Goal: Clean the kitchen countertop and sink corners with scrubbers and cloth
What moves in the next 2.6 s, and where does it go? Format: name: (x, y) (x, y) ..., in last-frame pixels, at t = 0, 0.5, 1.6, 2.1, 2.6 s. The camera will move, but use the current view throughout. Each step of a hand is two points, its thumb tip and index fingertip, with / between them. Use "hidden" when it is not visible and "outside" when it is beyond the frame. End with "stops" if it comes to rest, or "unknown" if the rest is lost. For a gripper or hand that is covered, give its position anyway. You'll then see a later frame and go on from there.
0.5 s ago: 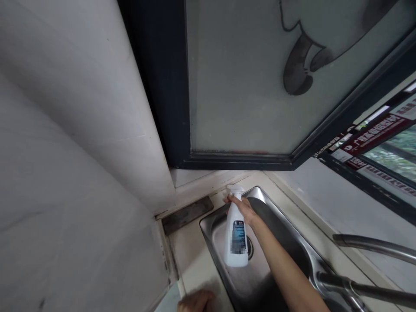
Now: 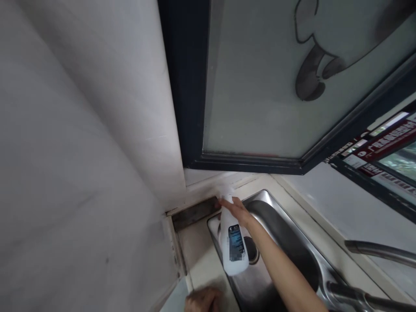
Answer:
white spray bottle: (232, 238) (208, 252) outside outside outside
right hand: (217, 199)/(217, 206) (178, 228)/(186, 232) (187, 304)/(191, 309) (189, 288)/(192, 295) (188, 275)/(192, 277)

